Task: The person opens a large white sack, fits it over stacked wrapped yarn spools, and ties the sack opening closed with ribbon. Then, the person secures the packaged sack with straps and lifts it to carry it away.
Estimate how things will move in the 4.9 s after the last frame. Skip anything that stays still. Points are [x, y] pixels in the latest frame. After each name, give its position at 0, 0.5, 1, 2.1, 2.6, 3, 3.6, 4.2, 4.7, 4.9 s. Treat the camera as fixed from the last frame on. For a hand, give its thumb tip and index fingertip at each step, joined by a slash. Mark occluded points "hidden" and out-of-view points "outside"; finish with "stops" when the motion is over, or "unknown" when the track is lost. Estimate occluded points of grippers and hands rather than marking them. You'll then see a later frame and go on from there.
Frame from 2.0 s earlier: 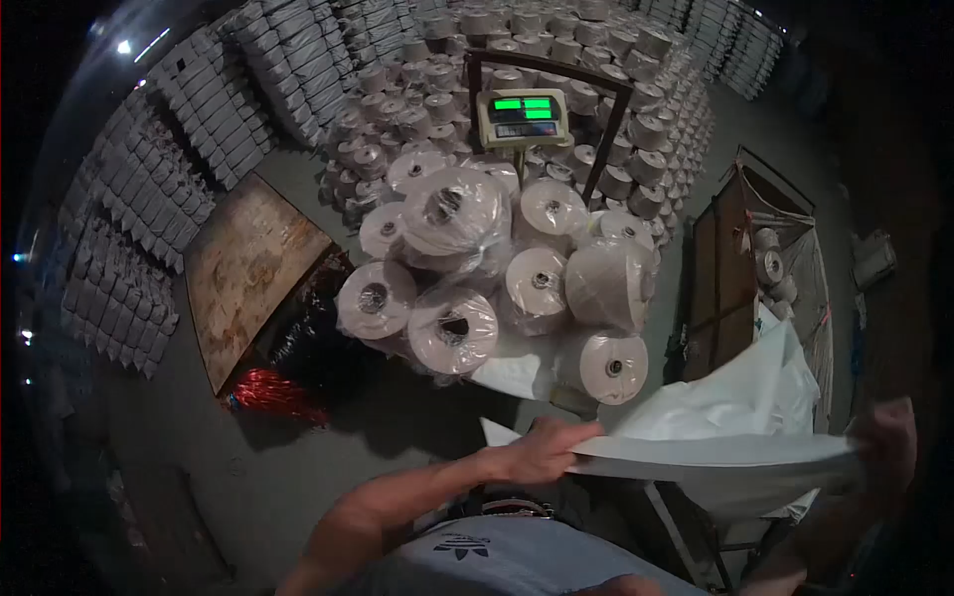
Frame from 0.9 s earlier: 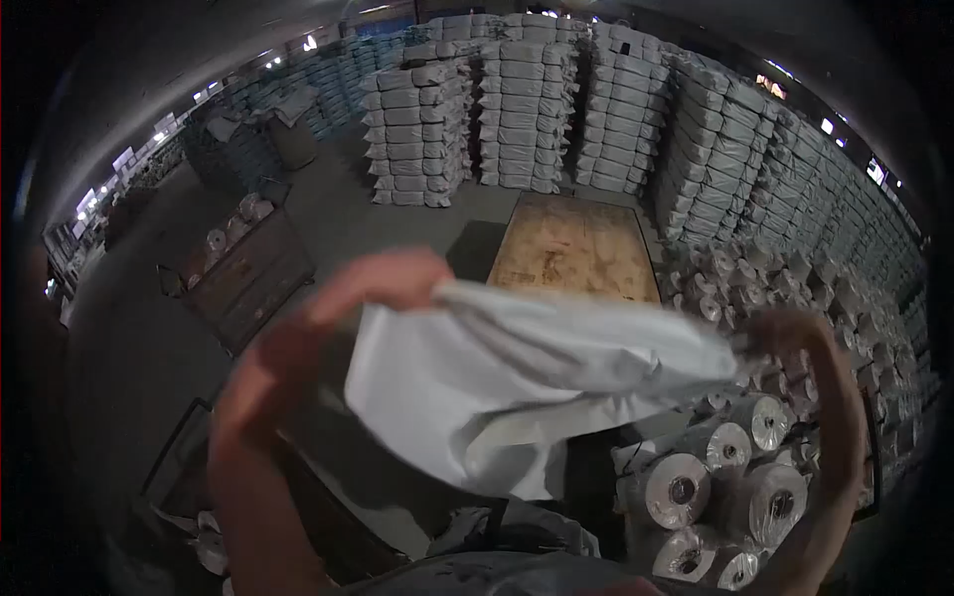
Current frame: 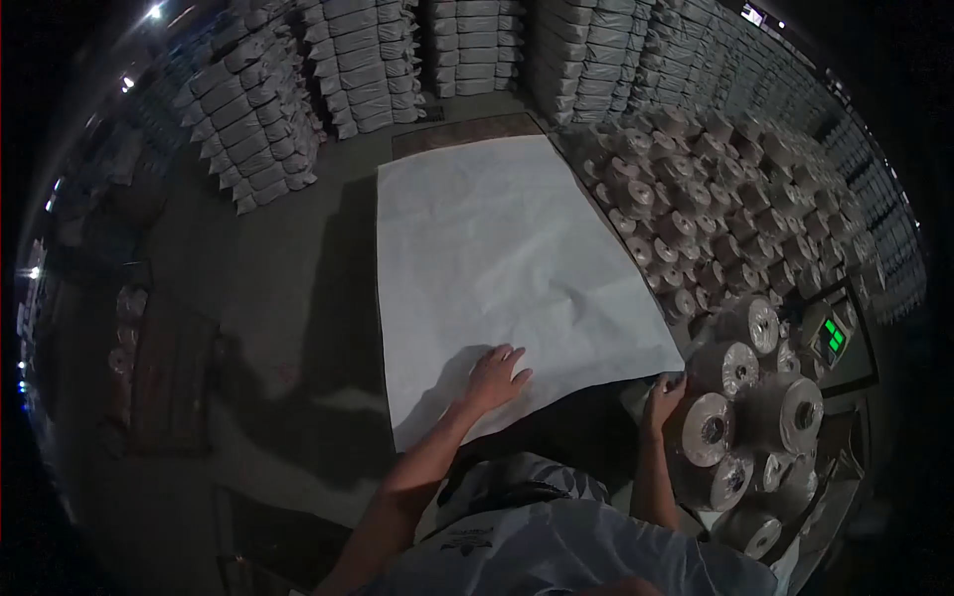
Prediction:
large white woven sack: [507, 276] [530, 289] [539, 291] [548, 292] [575, 322] [568, 324] [526, 338] [612, 330] [639, 304] [635, 289]
plastic-wrapped yarn spool: [786, 413] [786, 413] [786, 413] [786, 413] [789, 414] [766, 402] hidden hidden hidden hidden
left hand: [532, 382]/[518, 352] [552, 397]/[544, 366] [555, 392]/[557, 361] [552, 362]/[547, 359] [526, 272]/[520, 276] [620, 295]/[607, 309] [481, 405]/[480, 393] [546, 420]/[514, 377] [632, 319]/[634, 320] [659, 293]/[649, 283]
right hand: [663, 376]/[669, 368] [562, 405]/[557, 406] [585, 395]/[577, 398] [580, 355]/[571, 365] [776, 423]/[802, 408] [794, 398]/[802, 379] [568, 344]/[573, 326] [689, 400]/[679, 392] [692, 452]/[707, 417] [726, 434]/[721, 407]

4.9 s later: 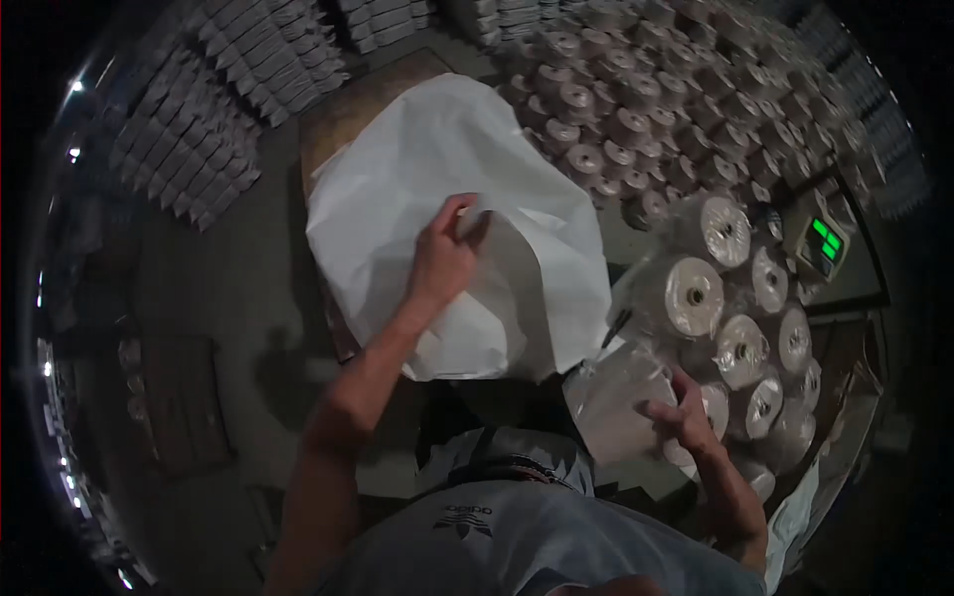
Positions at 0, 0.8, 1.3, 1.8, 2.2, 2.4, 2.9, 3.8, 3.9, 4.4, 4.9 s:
large white woven sack: [455, 231] [393, 212] [452, 226] [414, 208] [337, 190] [361, 187] [461, 192] [424, 172] [421, 190] [467, 201] [406, 161]
plastic-wrapped yarn spool: [684, 297] [684, 297] [678, 289] [689, 329] hidden hidden hidden hidden hidden hidden hidden
plastic-wrapped yarn spool: [762, 279] [762, 279] [762, 279] [762, 279] [762, 279] [762, 279] [762, 279] [762, 279] [762, 279] [757, 275] [536, 341]
left hand: [489, 229]/[482, 216] [411, 259]/[427, 251] [412, 264]/[416, 253] [470, 193]/[464, 207] [428, 245]/[435, 254] [420, 274]/[452, 279] [434, 260]/[437, 259] [479, 242]/[498, 247] [458, 247]/[473, 254] [414, 242]/[416, 239] [465, 227]/[466, 214]
right hand: [639, 406]/[645, 359] [442, 343]/[449, 327] [672, 312]/[705, 281] [725, 339]/[724, 315] [448, 253]/[465, 236] [448, 292]/[462, 267] [706, 241]/[732, 222] [464, 284]/[473, 264] [490, 330]/[493, 313] [750, 278]/[776, 277] [578, 314]/[563, 304]

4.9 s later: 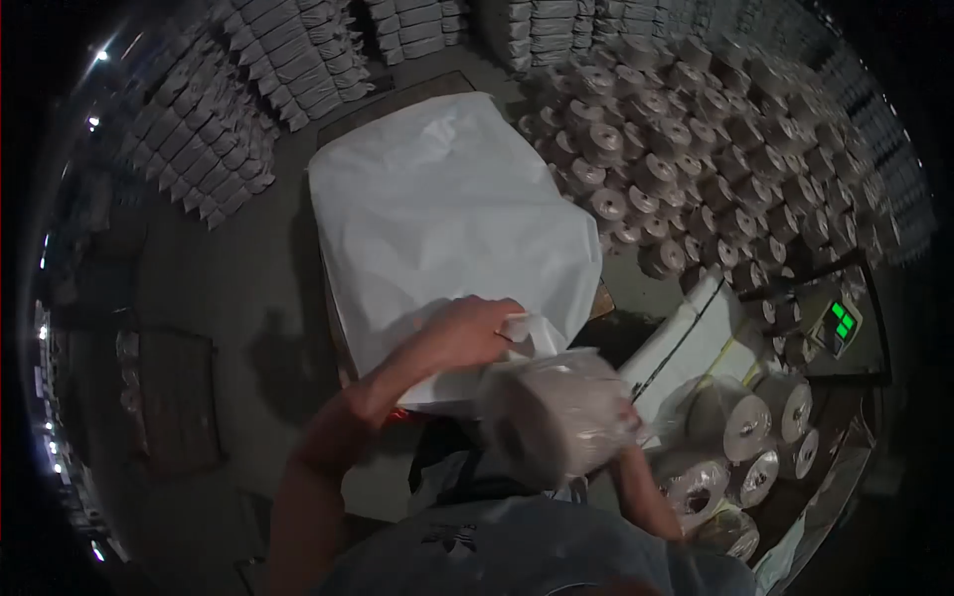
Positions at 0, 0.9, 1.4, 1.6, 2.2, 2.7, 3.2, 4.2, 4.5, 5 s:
large white woven sack: [447, 238] [494, 264] [452, 239] [405, 230] [477, 255] [479, 232] [419, 234] [494, 238] [428, 244] [481, 264]
plastic-wrapped yarn spool: [734, 420] [737, 420] [633, 410] hidden hidden hidden hidden hidden hidden hidden
plastic-wrapped yarn spool: [690, 487] [690, 487] [690, 487] [690, 487] [691, 484] [684, 465] hidden hidden hidden hidden
plastic-wrapped yarn spool: [753, 475] [753, 475] [753, 475] [753, 475] [753, 475] [753, 475] [753, 475] [681, 442] hidden hidden
left hand: [509, 325]/[509, 305] [465, 314]/[462, 305] [508, 313]/[503, 298] [484, 341]/[493, 316] [462, 346]/[470, 342] [473, 233]/[469, 219] [487, 348]/[500, 328] [511, 287]/[510, 267] [510, 328]/[512, 311] [463, 345]/[466, 336]
right hand: [601, 398]/[587, 383] [730, 437]/[762, 432] [681, 416]/[667, 394] [537, 327]/[517, 315] [672, 494]/[712, 484] [692, 468]/[705, 456] [488, 280]/[500, 260] [701, 447]/[708, 430] [478, 296]/[472, 292] [752, 403]/[765, 401]

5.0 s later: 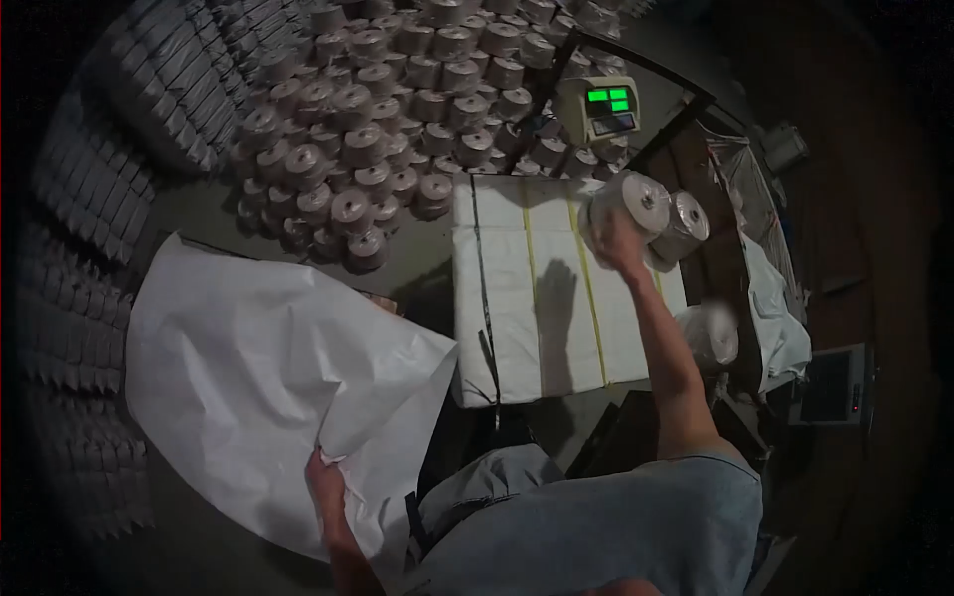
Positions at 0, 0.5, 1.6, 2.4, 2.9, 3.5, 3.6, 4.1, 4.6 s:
large white woven sack: [276, 387] [261, 384] [273, 385] [249, 409] [259, 400] [277, 389] [271, 384] [244, 403] [266, 400]
plastic-wrapped yarn spool: [630, 210] [609, 222] hidden hidden hidden hidden hidden hidden hidden
plastic-wrapped yarn spool: [707, 337] [707, 337] [706, 336] [454, 416] hidden hidden hidden hidden hidden
plastic-wrapped yarn spool: [681, 223] [681, 223] [681, 223] [681, 223] [681, 223] [674, 219] [674, 220] [434, 448] hidden
left hand: [329, 455]/[326, 444] [247, 439]/[233, 428] [326, 439]/[329, 432] [300, 451]/[283, 428] [316, 449]/[315, 435] [297, 444]/[292, 439] [297, 437]/[286, 432] [320, 438]/[312, 427] [337, 463]/[335, 451]
right hand: [589, 246]/[600, 232] [619, 225]/[626, 212] [692, 317]/[712, 313] [489, 409]/[467, 387] [392, 446]/[383, 431] [672, 212]/[693, 205] [672, 210]/[696, 203] [456, 406]/[435, 405] [431, 420]/[429, 395]

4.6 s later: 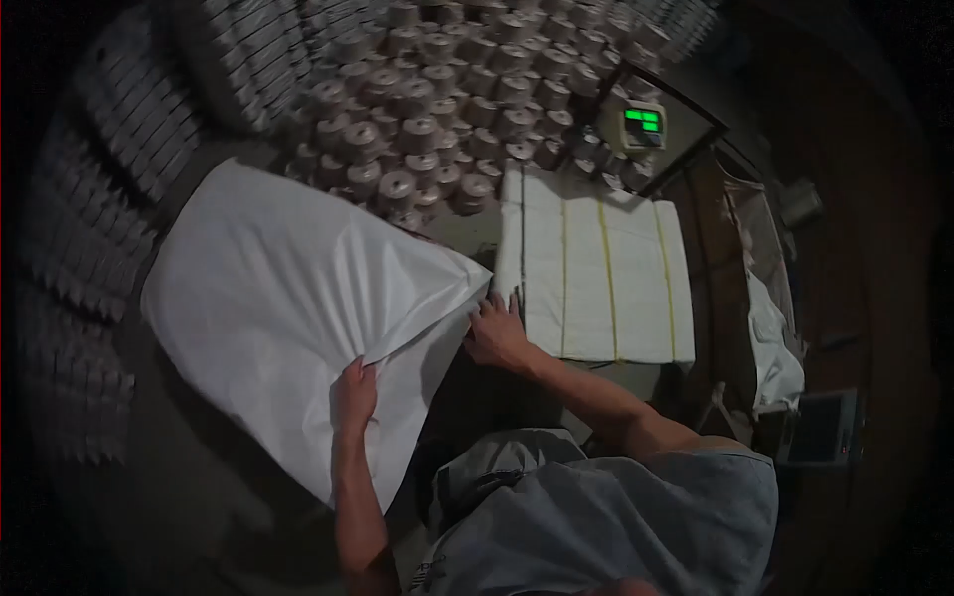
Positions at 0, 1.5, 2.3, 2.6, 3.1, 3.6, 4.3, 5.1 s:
large white woven sack: [306, 313] [316, 292] [316, 292] [316, 292] [316, 292] [316, 292] [314, 326] [266, 331]
plastic-wrapped yarn spool: hidden [610, 330] [610, 330] [612, 327] [641, 312] [708, 278] [638, 357] hidden
left hand: [374, 365]/[372, 358] [682, 254]/[675, 236] unknown
right hand: [472, 339]/[475, 315] [714, 354]/[711, 358] [628, 325]/[627, 323] [614, 321]/[623, 318] [660, 300]/[655, 308] [732, 277]/[722, 276] [690, 345]/[666, 340] [431, 375]/[430, 357]

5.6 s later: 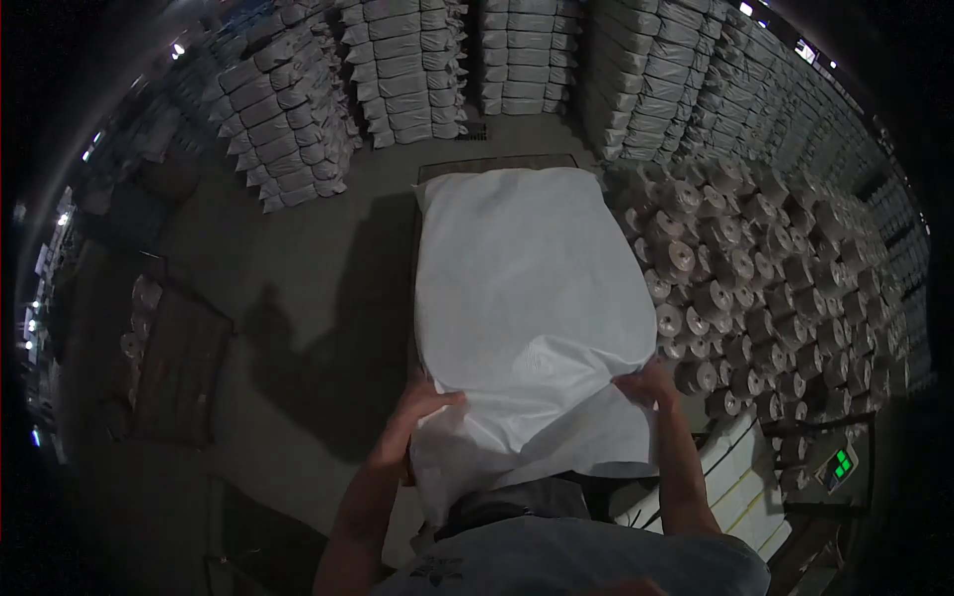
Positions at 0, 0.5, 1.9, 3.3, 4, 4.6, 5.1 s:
large white woven sack: [529, 313] [527, 305] [520, 354] [518, 342] [518, 328] [533, 349] [523, 335]
left hand: [464, 396]/[433, 354] [448, 399]/[426, 388] [361, 421]/[369, 415] [409, 442]/[400, 433] [445, 461]/[422, 447] [457, 486]/[460, 482] [463, 497]/[452, 495]
right hand: [618, 375]/[639, 346] [612, 395]/[632, 363] [683, 436]/[679, 422] [613, 448]/[624, 439] [624, 457]/[621, 446] [646, 481]/[639, 480] [516, 210]/[516, 199]

